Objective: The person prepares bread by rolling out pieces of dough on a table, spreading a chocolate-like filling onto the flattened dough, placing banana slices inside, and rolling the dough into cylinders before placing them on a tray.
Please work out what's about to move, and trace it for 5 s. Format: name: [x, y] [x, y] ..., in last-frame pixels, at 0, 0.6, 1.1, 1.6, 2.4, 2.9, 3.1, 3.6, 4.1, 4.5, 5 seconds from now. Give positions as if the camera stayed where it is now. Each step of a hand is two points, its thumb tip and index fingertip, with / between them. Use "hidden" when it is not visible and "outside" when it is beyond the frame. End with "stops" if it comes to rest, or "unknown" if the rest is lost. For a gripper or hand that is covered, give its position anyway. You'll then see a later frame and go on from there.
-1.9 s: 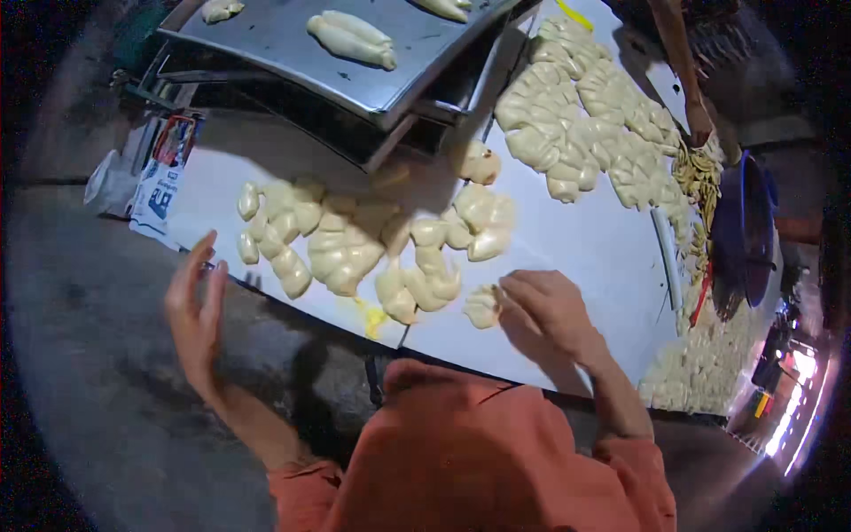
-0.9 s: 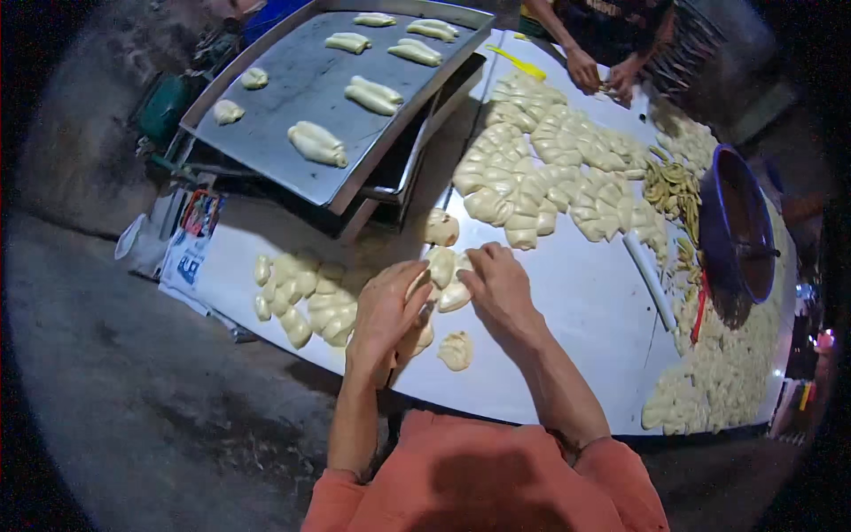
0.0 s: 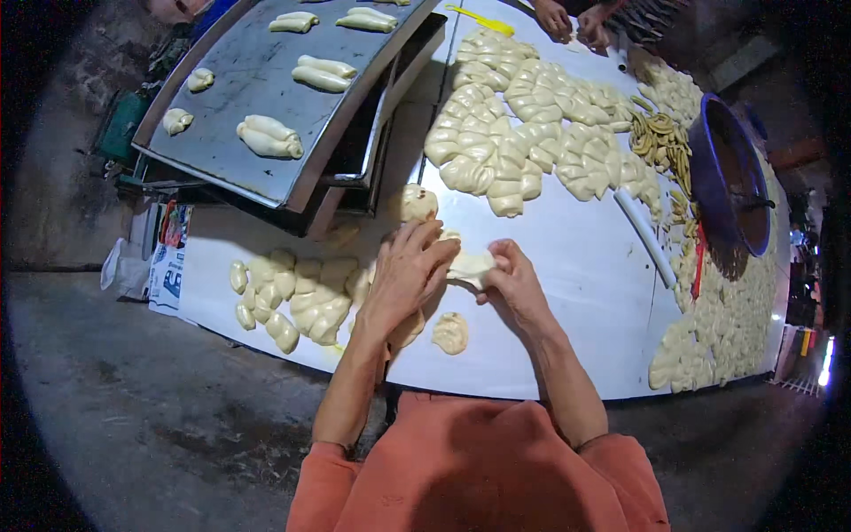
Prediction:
pale dough piece: [472, 269] [476, 265] [535, 316] [537, 318] [539, 312] [540, 309] [540, 309] [552, 317] stops
white rolling pin: [645, 238] [645, 238] [645, 238] [645, 238] [645, 238] [645, 238] [641, 230] [561, 303] [549, 272] [550, 281] [544, 348]
left hand: [446, 266]/[452, 247] [446, 276]/[464, 240] [456, 272]/[466, 263] [513, 318]/[507, 277] [536, 347]/[539, 303] [528, 365]/[526, 318] [535, 369]/[535, 324] [530, 358]/[524, 311] [526, 235]/[510, 194] [530, 261]/[519, 206] [524, 348]/[512, 313]
right hand: [479, 272]/[479, 256] [466, 269]/[477, 253] [528, 331]/[525, 319] [545, 312]/[533, 300] [519, 353]/[539, 299] [537, 343]/[550, 301] [631, 268]/[646, 248] [585, 319]/[591, 289] [556, 233]/[570, 199] [562, 304]/[563, 271] [549, 360]/[552, 328]

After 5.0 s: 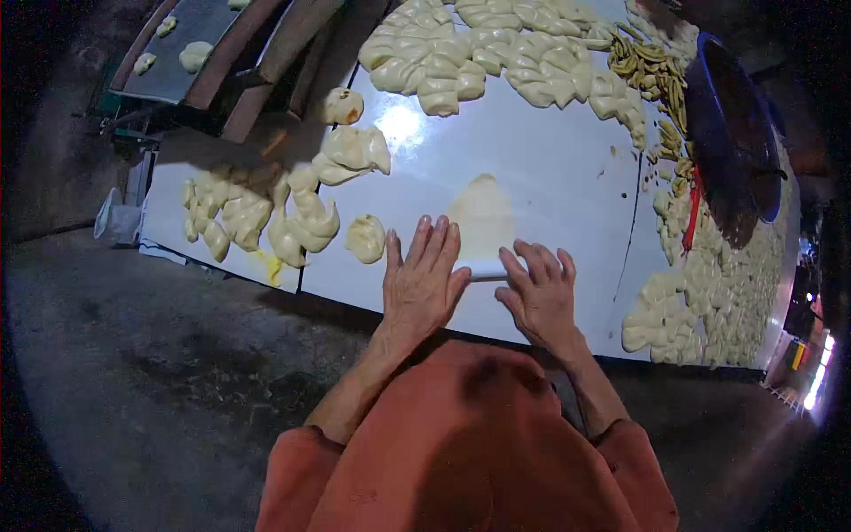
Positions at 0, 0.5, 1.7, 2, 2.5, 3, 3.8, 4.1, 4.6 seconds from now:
pale dough piece: hidden hidden [638, 142] [635, 139] [639, 145] [623, 234] [564, 234] [580, 215] [565, 220]
white rolling pin: [484, 270] [482, 220] [631, 180] stops
left hand: [465, 270]/[452, 227] [460, 217]/[434, 174] [559, 147]/[564, 127] [582, 132]/[585, 113] [618, 139]/[628, 127] [619, 146]/[636, 126] [561, 266]/[557, 215] [570, 270]/[567, 223] [573, 276]/[563, 225]
right hand: [499, 291]/[502, 252] [502, 225]/[512, 183] [634, 157]/[647, 152] [636, 147]/[639, 136] [633, 144]/[637, 142] [619, 233]/[617, 222] [556, 267]/[568, 214] [572, 275]/[574, 219] [569, 270]/[569, 212]

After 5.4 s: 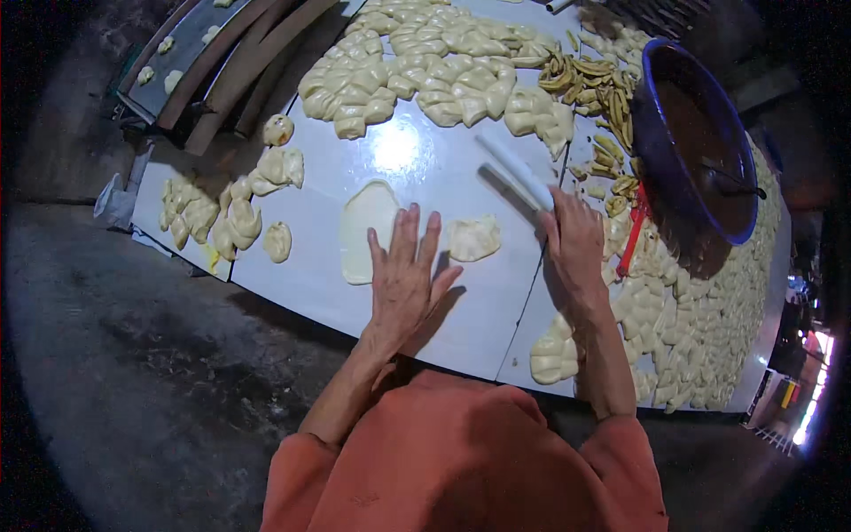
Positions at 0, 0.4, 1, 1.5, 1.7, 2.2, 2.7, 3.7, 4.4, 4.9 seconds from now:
white rolling pin: [528, 184] [471, 227] [477, 207] [475, 283] [477, 278] [474, 197] [526, 162] [536, 181] stops
red spatula: [634, 230] [634, 230] [634, 230] [634, 230] [634, 230] [634, 230] [634, 230] [633, 217] [686, 176] [684, 190]
left hand: [456, 272]/[435, 218] [446, 219]/[431, 184] [465, 186]/[457, 130] [460, 290]/[445, 248] [465, 293]/[448, 244] [452, 148]/[434, 114] [459, 205]/[449, 160] [369, 226]/[345, 183] [328, 205]/[302, 177] [327, 209]/[297, 179]
right hand: [538, 220]/[544, 191] [493, 222]/[498, 186] [496, 232]/[501, 199] [492, 306]/[491, 267] [499, 294]/[493, 257] [496, 161]/[509, 129] [512, 208]/[526, 171] [630, 238]/[639, 230] [698, 184]/[699, 180] [685, 190]/[689, 206]

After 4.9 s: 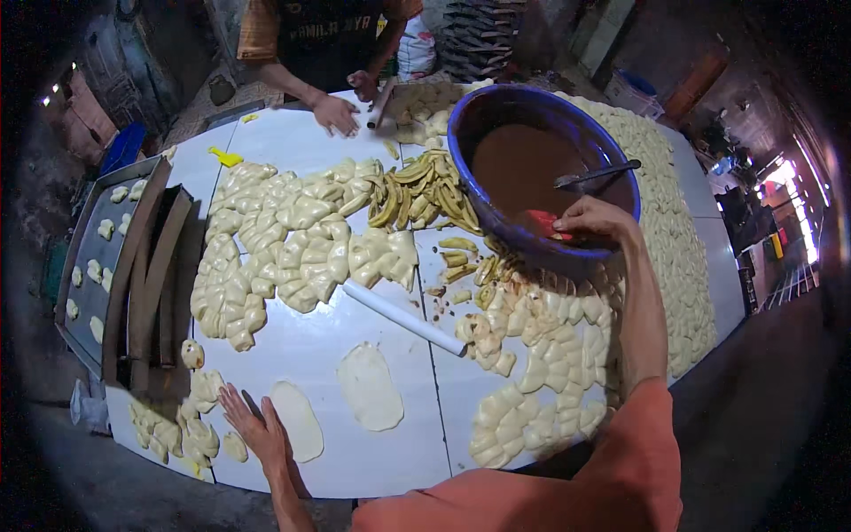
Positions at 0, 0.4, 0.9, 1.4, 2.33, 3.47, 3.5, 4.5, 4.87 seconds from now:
red spatula: [553, 226] [560, 227] [423, 379] [406, 395] [519, 257] [549, 229] [537, 232] [335, 423] [331, 417]
left hand: [262, 400]/[228, 384] [266, 399]/[229, 385] [269, 394]/[231, 381] [275, 392]/[238, 377] [284, 448]/[248, 436] [285, 449]/[246, 440] [285, 450]/[245, 442] [315, 447]/[275, 430] [313, 446]/[275, 428]
right hand: [554, 227]/[566, 236] [558, 223]/[570, 241] [437, 383]/[444, 378] [421, 393]/[433, 391] [523, 268]/[521, 272] [552, 230]/[554, 239] [545, 237]/[547, 245] [346, 428]/[345, 421] [341, 425]/[341, 415]

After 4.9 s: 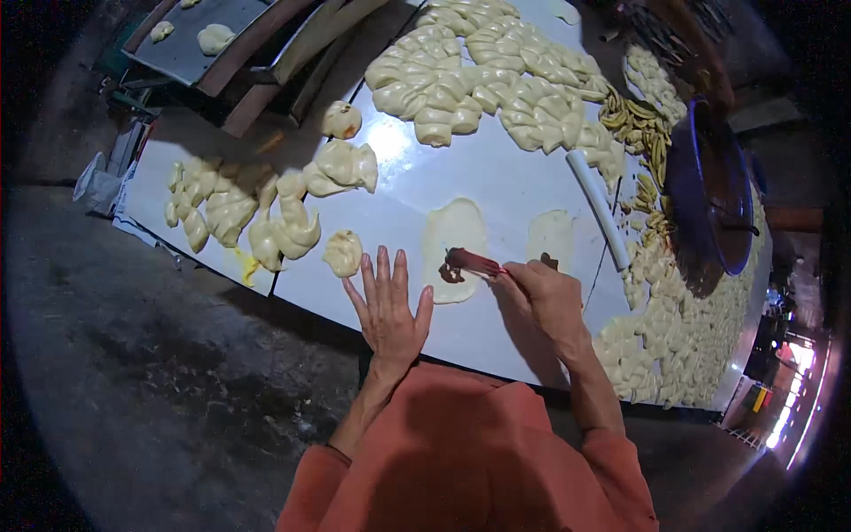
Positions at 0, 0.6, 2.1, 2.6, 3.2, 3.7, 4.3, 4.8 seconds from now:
red spatula: [484, 266] [566, 256] [670, 291] stops
banana slice: hidden hidden hidden hidden hidden [632, 163] [592, 238] [531, 274]
left hand: [427, 290]/[398, 252] [413, 288]/[382, 251] [391, 290]/[361, 256] [389, 292]/[361, 257] [389, 296]/[362, 261] [393, 296]/[367, 265] [402, 291]/[378, 259] [484, 303]/[489, 278]
right hand: [504, 280]/[507, 269] [577, 269]/[569, 260] [631, 217]/[634, 208] [638, 174]/[638, 175] [642, 171]/[645, 168] [635, 168]/[641, 166] [602, 245]/[597, 241] [549, 286]/[547, 273]

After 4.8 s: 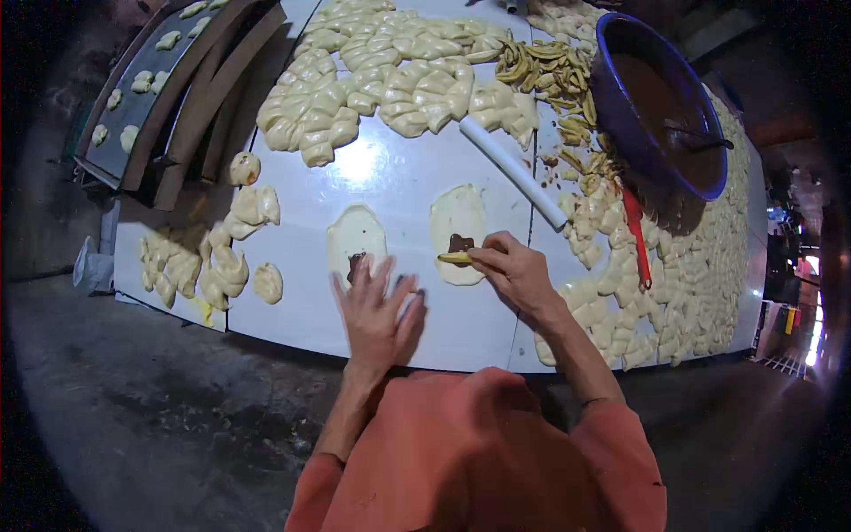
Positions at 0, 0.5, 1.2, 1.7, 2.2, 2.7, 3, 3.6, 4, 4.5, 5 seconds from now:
pale dough piece: [459, 233] [457, 231] [458, 229] [458, 222] [457, 220] [456, 215] [455, 212] [455, 205] [453, 197] [459, 199] [476, 252]
left hand: [410, 299]/[405, 274] [453, 287]/[451, 278] [441, 268]/[437, 253] [439, 249]/[434, 237] [435, 243]/[435, 229] [435, 239]/[436, 224] [436, 233]/[436, 217] [436, 223]/[441, 206] [433, 212]/[437, 190] [434, 215]/[436, 206] [433, 272]/[434, 239]
right hand: [479, 266]/[473, 253] [482, 281]/[482, 270] [484, 259]/[481, 242] [487, 236]/[490, 226] [479, 242]/[482, 229] [485, 225]/[482, 213] [477, 229]/[475, 216] [476, 227]/[473, 209] [473, 207]/[468, 184] [472, 215]/[471, 197] [563, 134]/[563, 124]

